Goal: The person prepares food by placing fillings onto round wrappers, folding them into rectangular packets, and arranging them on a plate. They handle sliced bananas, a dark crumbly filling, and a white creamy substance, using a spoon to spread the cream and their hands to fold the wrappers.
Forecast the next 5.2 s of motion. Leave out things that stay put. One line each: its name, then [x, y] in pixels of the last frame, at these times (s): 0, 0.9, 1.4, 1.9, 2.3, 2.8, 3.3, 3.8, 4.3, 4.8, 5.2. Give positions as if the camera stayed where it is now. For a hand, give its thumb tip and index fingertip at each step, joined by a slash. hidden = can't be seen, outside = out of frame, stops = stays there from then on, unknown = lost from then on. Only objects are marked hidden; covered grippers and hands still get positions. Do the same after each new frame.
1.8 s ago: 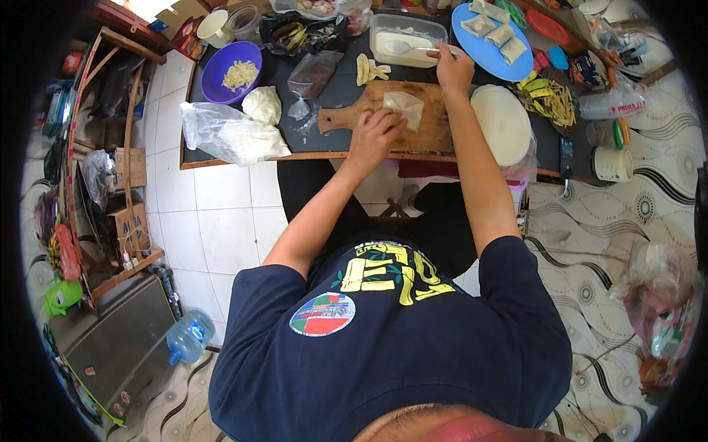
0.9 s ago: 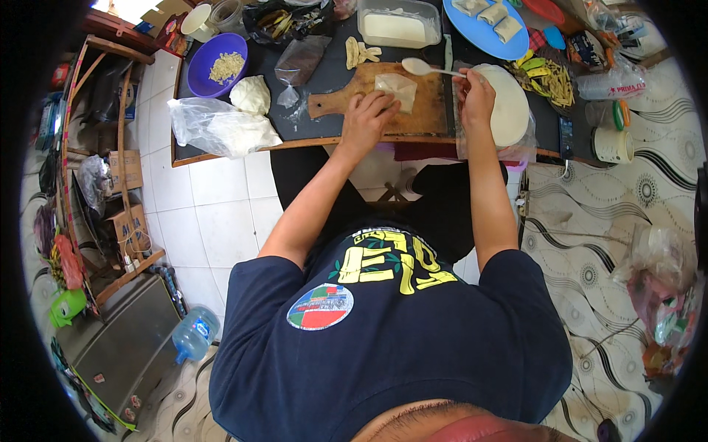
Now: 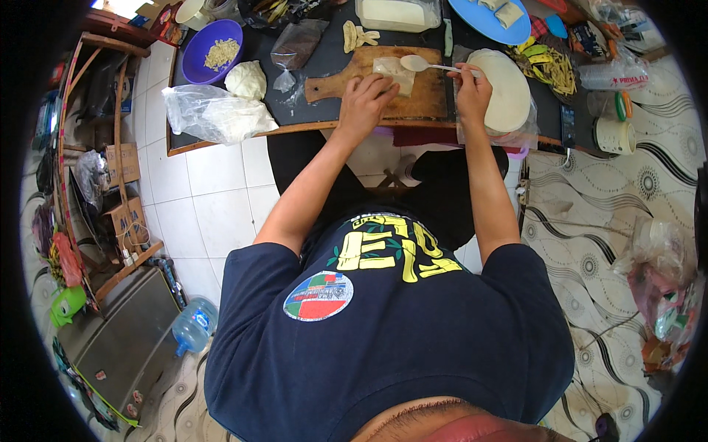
metal spoon: [431, 65] [434, 65] [419, 61] [424, 61] [431, 68] [407, 63] [406, 63] [409, 62] [404, 63] [412, 67] [430, 75]
right hand: [464, 66]/[454, 66] [462, 72]/[455, 70] [444, 69]/[437, 66] [448, 71]/[441, 67] [459, 78]/[453, 75] [432, 69]/[427, 66] [429, 68]/[425, 64] [436, 62]/[430, 64] [435, 59]/[428, 62] [445, 65]/[438, 66] [462, 79]/[454, 78]

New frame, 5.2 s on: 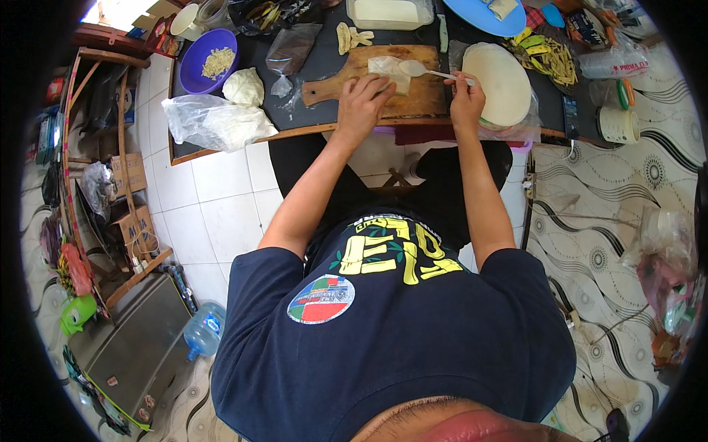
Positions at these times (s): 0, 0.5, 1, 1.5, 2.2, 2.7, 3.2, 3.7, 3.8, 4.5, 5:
metal spoon: [428, 72] [429, 72] [428, 76] [429, 81] [429, 81] [430, 81] [426, 6] [410, 18] stops
right hand: [460, 74]/[453, 74] [459, 80]/[453, 78] [456, 96]/[451, 94] [457, 93]/[453, 92] [455, 91]/[453, 91] [458, 90]/[456, 90] [442, 14]/[443, 12] [397, 94]/[395, 75] [396, 94]/[395, 75] [394, 106]/[395, 86] [394, 105]/[396, 84]

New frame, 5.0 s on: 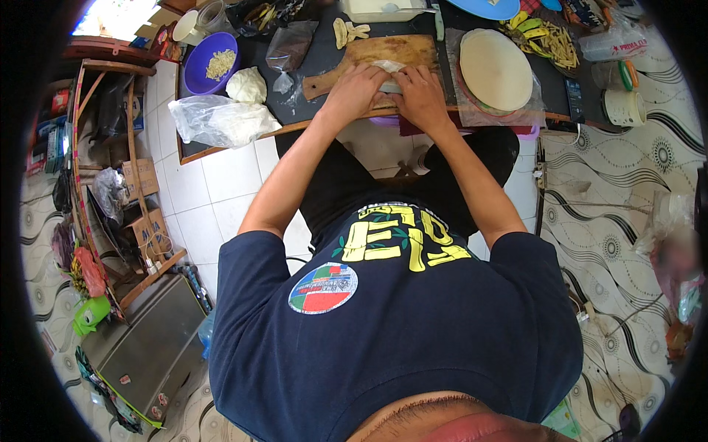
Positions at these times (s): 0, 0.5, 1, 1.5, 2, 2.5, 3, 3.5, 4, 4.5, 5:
filled spring roll wrapper: [388, 77] [389, 75] [388, 75] [387, 68] [386, 66] [383, 66] [380, 68] [380, 69] [383, 62] [397, 86] [408, 109]
left hand: [381, 93]/[388, 76] [382, 89]/[387, 73] [385, 81]/[385, 67] [386, 68]/[384, 56] [382, 75]/[382, 57] [380, 76]/[381, 57] [382, 75]/[381, 57] [381, 76]/[381, 58] [383, 71]/[383, 53] [390, 84]/[398, 85] [409, 118]/[414, 113]
right hand: [394, 95]/[394, 75] [395, 91]/[396, 74] [396, 83]/[397, 69] [394, 68]/[395, 58] [394, 75]/[393, 53] [394, 75]/[390, 55] [391, 76]/[386, 60] [392, 75]/[387, 60] [393, 62]/[386, 49] [405, 62]/[401, 61] [413, 95]/[412, 70]

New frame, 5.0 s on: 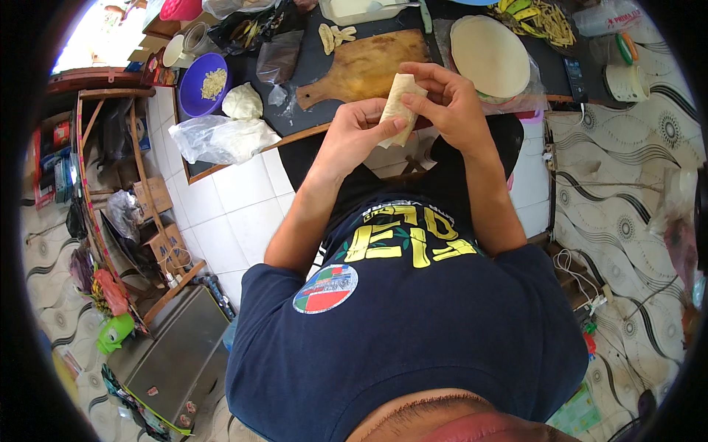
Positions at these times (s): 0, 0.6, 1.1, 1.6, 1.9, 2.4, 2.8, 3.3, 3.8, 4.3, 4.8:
filled spring roll wrapper: [400, 110] [409, 121] [413, 119] [407, 122] [404, 124] [399, 113] [389, 118] [391, 126] [395, 149] [401, 141] [398, 106]
left hand: [402, 120]/[407, 113] [418, 143]/[388, 80] [392, 139]/[418, 124] [392, 145]/[406, 131] [396, 157]/[410, 142] [391, 144]/[357, 57] [365, 108]/[381, 82] [357, 180]/[378, 88] [394, 171]/[373, 119] [425, 181]/[392, 105] [400, 142]/[368, 68]
right hand: [403, 96]/[399, 70] [416, 105]/[413, 73] [419, 89]/[398, 66] [407, 86]/[384, 63] [403, 89]/[386, 52] [404, 92]/[412, 45] [399, 137]/[400, 63] [405, 159]/[418, 103] [405, 175]/[430, 115] [406, 122]/[411, 84] [404, 133]/[422, 78]

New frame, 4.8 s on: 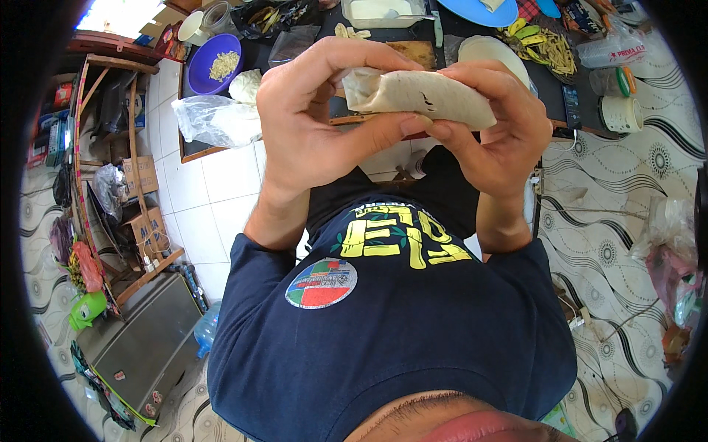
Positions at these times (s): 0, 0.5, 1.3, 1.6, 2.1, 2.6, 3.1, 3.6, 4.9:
metal spoon: hidden hidden [403, 12] [389, 3] [385, 10] [409, 10] outside outside [456, 1]
filled spring roll wrapper: [418, 97] [394, 68] [339, 89] [346, 93] [340, 90] [348, 49] [356, 17] [353, 25] [374, 49]
left hand: [415, 130]/[399, 58] [370, 66]/[394, 54] [320, 88]/[341, 78] [329, 94]/[347, 82] [327, 92]/[343, 76] [337, 47]/[349, 41] [341, 14]/[355, 9] [320, 30]/[346, 10] [323, 49]/[370, 24]
right hand: [418, 124]/[443, 76] [399, 96]/[420, 63] [416, 10]/[422, 11] [392, 3]/[394, 1] [397, 5]/[394, 6] [438, 1]/[426, 5] outside [555, 66]/[511, 22] [622, 147]/[577, 64]

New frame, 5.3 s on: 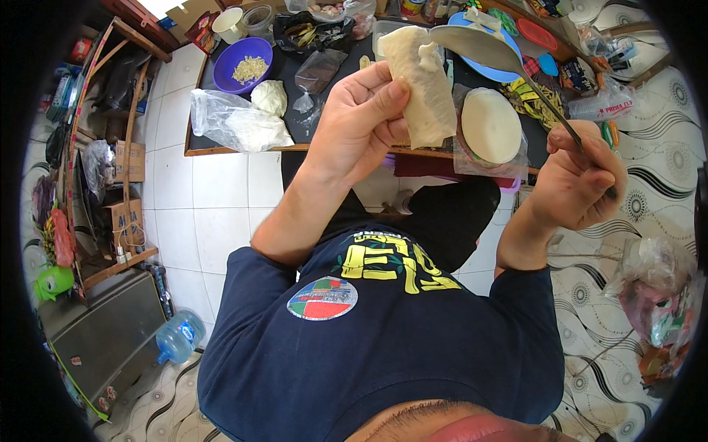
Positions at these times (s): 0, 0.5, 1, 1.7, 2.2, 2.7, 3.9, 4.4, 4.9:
metal spoon: [522, 73] [485, 77] [491, 74] [501, 78] [484, 86] [494, 78] [428, 60] stops
filled spring roll wrapper: [420, 87] [402, 78] [406, 84] [400, 88] [398, 90] [397, 88] [399, 94] [425, 161] [435, 174]
left hand: [390, 80]/[419, 63] [385, 78]/[395, 50] [385, 85]/[401, 57] [380, 92]/[398, 64] [376, 94]/[394, 65] [377, 85]/[397, 65] [398, 111]/[387, 75] [437, 202]/[431, 139] [443, 214]/[435, 150]
right hand: [601, 185]/[580, 132] [577, 161]/[554, 119] [586, 168]/[562, 120] [584, 193]/[564, 139] [586, 202]/[563, 147] [588, 179]/[560, 129] [422, 126]/[427, 74] [429, 174]/[455, 136] [428, 195]/[461, 148]

